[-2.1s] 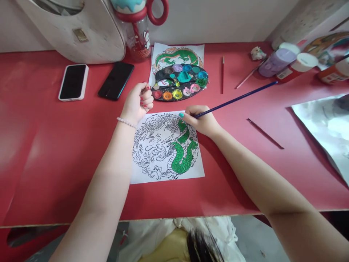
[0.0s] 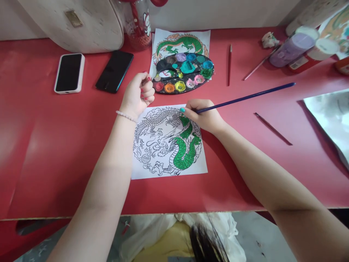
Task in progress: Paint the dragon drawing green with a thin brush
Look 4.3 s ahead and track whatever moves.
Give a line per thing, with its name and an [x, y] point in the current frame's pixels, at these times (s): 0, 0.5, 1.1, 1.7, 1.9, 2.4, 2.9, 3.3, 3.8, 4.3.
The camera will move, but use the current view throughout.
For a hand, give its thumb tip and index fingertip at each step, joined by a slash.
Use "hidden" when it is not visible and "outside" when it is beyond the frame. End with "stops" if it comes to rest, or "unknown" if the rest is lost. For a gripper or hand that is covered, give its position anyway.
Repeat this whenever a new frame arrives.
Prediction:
long dark blue paintbrush: [240, 100] [239, 98] [242, 100] [240, 102] [241, 98] [244, 99] [247, 87] [241, 81] stops
right hand: [180, 110]/[191, 117] [181, 110]/[192, 118] [180, 110]/[190, 117] [179, 110]/[191, 117] [180, 110]/[193, 118] [181, 108]/[195, 116] [181, 105]/[191, 112] [180, 103]/[193, 110] [182, 101]/[190, 109] [183, 101]/[191, 110]

